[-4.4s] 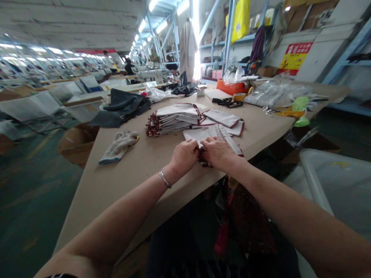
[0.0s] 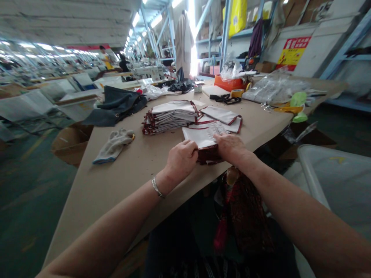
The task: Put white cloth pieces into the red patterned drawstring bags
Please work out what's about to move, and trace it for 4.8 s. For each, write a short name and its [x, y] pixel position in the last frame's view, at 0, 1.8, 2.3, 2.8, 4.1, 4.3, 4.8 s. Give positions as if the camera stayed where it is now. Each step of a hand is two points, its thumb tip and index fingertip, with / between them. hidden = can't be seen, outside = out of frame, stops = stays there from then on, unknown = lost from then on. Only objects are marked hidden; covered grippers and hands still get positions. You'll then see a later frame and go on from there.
white-lined red patterned pouch: [204, 142] [233, 183] [232, 198] [237, 183] [260, 209] [249, 208] [249, 224]
left hand: [193, 151]/[196, 153] [226, 177]/[228, 183] [221, 194]/[225, 199] [231, 180]/[227, 179] [199, 163]/[202, 162] [200, 160]/[201, 162] [196, 153]/[198, 154]
right hand: [220, 144]/[215, 141] [231, 174]/[232, 183] unknown

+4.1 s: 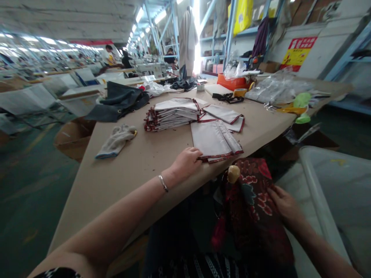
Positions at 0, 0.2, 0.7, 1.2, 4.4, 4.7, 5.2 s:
white-lined red patterned pouch: [260, 207] [248, 206] [252, 219] [252, 219] [252, 219] [252, 219] hidden
white-lined red patterned pouch: [211, 139] [211, 139] [208, 137] [211, 148] [238, 165] [285, 149] [248, 201]
left hand: [200, 161]/[203, 160] [201, 158]/[202, 160] [198, 150]/[200, 152] [189, 164]/[188, 166] [232, 173]/[236, 171] [209, 136]/[209, 138] [213, 161]/[211, 163]
right hand: [266, 188]/[263, 190] [256, 193]/[256, 189] [207, 152]/[206, 149] [226, 165]/[216, 159] [234, 168]/[226, 159] [282, 135]/[271, 133] [259, 185]/[261, 181]

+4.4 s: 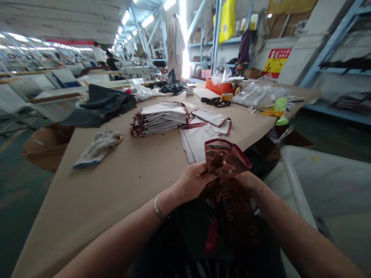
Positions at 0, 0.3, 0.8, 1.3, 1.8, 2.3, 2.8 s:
white-lined red patterned pouch: [225, 168] [264, 152] [238, 203] [234, 214] stops
left hand: [218, 176]/[223, 174] [196, 141]/[196, 143] [202, 165]/[201, 168] [201, 162]/[204, 165] [199, 155]/[202, 157] [195, 158]/[198, 160] [184, 165]/[184, 165]
right hand: [221, 171]/[214, 163] [262, 139]/[253, 136] [248, 186]/[249, 182] [207, 154]/[206, 157] [207, 153]/[206, 155] [199, 156]/[200, 158] [217, 150]/[206, 140]

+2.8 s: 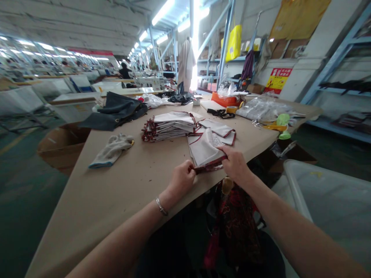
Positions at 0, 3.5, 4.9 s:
white-lined red patterned pouch: [207, 151] [261, 195] hidden
white-lined red patterned pouch: hidden [211, 152] [205, 184]
left hand: [193, 170]/[194, 170] [203, 173]/[204, 170] [201, 205]/[196, 207]
right hand: [225, 159]/[215, 148] [258, 184]/[254, 183] [218, 198]/[217, 204]

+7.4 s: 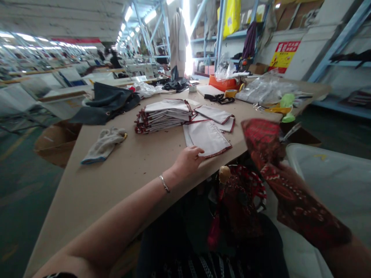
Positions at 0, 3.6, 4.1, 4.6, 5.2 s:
white-lined red patterned pouch: [281, 178] [237, 214] [237, 214] [237, 214] hidden
white-lined red patterned pouch: [209, 138] [223, 177] [229, 160] [257, 187] [236, 212]
left hand: [204, 155]/[205, 155] [226, 181]/[222, 171] [216, 172]/[218, 176] [199, 160]/[199, 153] [206, 155]/[208, 152]

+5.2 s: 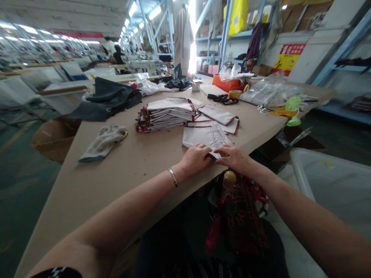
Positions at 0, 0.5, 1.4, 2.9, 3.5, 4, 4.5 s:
white-lined red patterned pouch: [202, 139] [203, 137] [208, 136] [199, 148] [200, 151] [187, 158] [182, 162]
left hand: [210, 157]/[211, 155] [211, 153]/[212, 143] [202, 143]/[200, 128] [190, 153]/[189, 146] [190, 155]/[193, 153] [186, 177]/[192, 180] [173, 188]/[177, 192]
right hand: [216, 161]/[213, 154] [222, 142]/[222, 144] [219, 121]/[222, 126] [218, 153]/[220, 157] [207, 158]/[207, 151] [198, 171]/[197, 176] [214, 171]/[208, 168]

